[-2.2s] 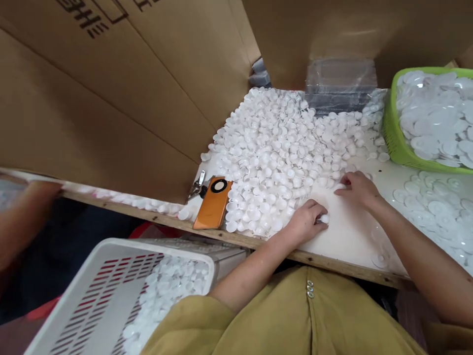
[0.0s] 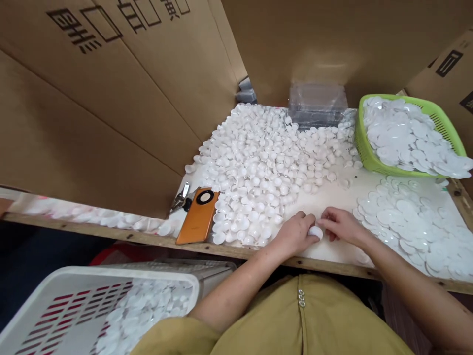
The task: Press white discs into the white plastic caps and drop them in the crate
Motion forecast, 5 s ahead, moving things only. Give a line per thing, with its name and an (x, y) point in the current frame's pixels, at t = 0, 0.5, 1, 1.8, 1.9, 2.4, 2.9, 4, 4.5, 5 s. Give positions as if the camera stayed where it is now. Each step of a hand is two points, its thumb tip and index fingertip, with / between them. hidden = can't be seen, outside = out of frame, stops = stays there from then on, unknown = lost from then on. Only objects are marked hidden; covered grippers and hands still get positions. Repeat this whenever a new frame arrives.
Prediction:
white plastic disc: hidden hidden hidden (361, 221) (369, 217) (317, 227) stops
right hand: (320, 218)/(326, 220) (339, 191)/(337, 186) (332, 213)/(323, 217) (361, 220)/(361, 216) (354, 219)/(360, 219) (315, 222)/(322, 224) (322, 234)/(320, 235) (309, 224)/(321, 224) stops

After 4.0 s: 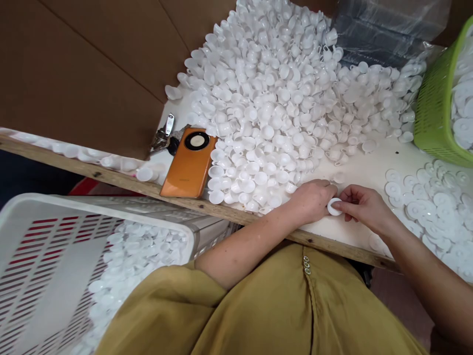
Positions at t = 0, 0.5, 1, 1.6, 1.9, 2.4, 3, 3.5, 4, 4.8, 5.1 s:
white plastic disc: hidden hidden hidden hidden hidden hidden hidden (349, 206) (340, 200) hidden hidden
left hand: (340, 210)/(331, 202) (337, 207)/(332, 202) (337, 209)/(331, 203) (343, 214)/(335, 198) (337, 224)/(332, 215) (149, 233)/(146, 223) (344, 188)/(341, 182) (343, 210)/(337, 201) (346, 210)/(337, 197) (144, 259)/(143, 243) (278, 185)/(279, 183)
right hand: (331, 204)/(341, 204) (332, 203)/(342, 204) (332, 203)/(343, 204) (331, 206)/(343, 201) (336, 213)/(343, 213) (392, 189)/(387, 188) (388, 185)/(383, 186) (349, 203)/(352, 203) (337, 201)/(347, 198) (389, 175)/(387, 171) (384, 173)/(376, 176)

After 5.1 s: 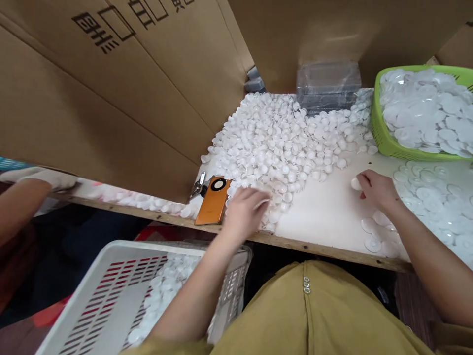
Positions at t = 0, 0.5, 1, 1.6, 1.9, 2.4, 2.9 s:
white plastic cap: hidden hidden (346, 195) (331, 202) (325, 202) (324, 203) hidden
white plastic disc: (356, 183) (351, 184) (358, 180) (343, 197) (331, 201) (332, 205) (330, 208)
left hand: (267, 200)/(270, 199) (320, 186)/(324, 184) (346, 201)/(348, 192) (332, 208)/(332, 200) (334, 209)/(328, 203) (335, 207)/(327, 205) (333, 217)/(330, 205)
right hand: (359, 178)/(355, 182) (350, 179)/(352, 182) (358, 176)/(358, 178) (342, 193)/(345, 195) (326, 200)/(334, 200) (326, 204)/(336, 203) (326, 205)/(335, 203)

